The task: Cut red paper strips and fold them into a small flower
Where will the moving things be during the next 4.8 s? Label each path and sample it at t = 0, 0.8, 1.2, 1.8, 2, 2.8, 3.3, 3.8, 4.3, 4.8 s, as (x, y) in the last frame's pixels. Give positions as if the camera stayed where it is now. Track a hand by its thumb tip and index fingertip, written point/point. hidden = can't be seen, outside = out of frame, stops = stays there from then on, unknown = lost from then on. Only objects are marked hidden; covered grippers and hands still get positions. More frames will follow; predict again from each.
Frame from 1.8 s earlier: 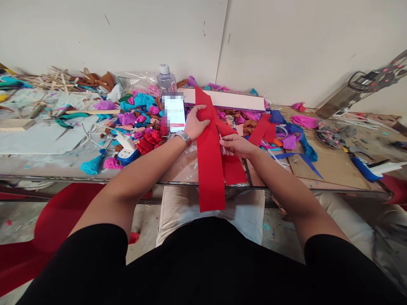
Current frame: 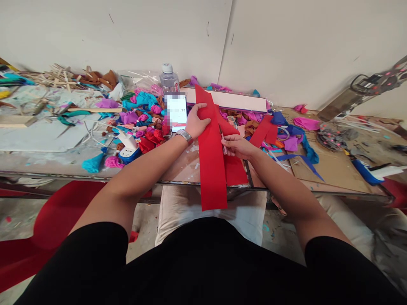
right hand: (221, 142)/(225, 148) (221, 139)/(224, 146) (222, 139)/(224, 145) (222, 138)/(224, 145) (221, 139)/(224, 145) (221, 138)/(223, 144) (221, 138)/(224, 144) (222, 136)/(225, 143) (223, 137)/(224, 143) (224, 134)/(225, 142)

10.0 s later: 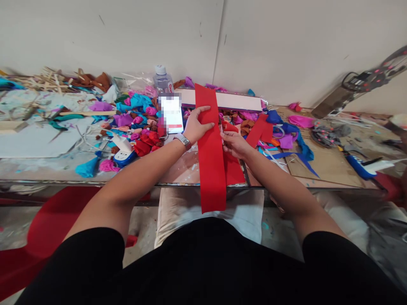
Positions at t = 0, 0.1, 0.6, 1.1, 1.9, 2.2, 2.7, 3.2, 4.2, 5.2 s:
long red paper strip: (210, 149) (210, 149) (210, 149) (211, 148) (210, 148) (210, 151) (210, 154) stops
left hand: (211, 125)/(209, 108) (211, 125)/(209, 108) (211, 123)/(209, 107) (211, 123)/(209, 107) (210, 122)/(207, 103) (211, 121)/(209, 107) (210, 122)/(208, 110) (202, 120)/(203, 115) (202, 121)/(204, 117) (203, 121)/(205, 117)

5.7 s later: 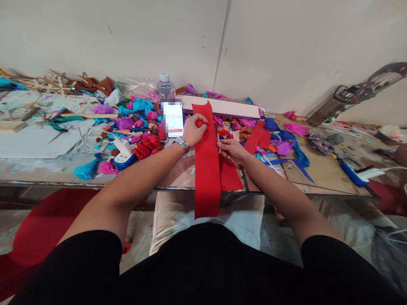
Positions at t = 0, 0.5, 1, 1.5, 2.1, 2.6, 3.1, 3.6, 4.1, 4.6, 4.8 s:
left hand: (203, 126)/(206, 123) (203, 126)/(206, 123) (204, 126)/(207, 123) (204, 127)/(208, 124) (202, 124)/(204, 121) (204, 123)/(205, 120) (207, 124)/(209, 115) (204, 122)/(206, 112) (205, 124)/(208, 116) stops

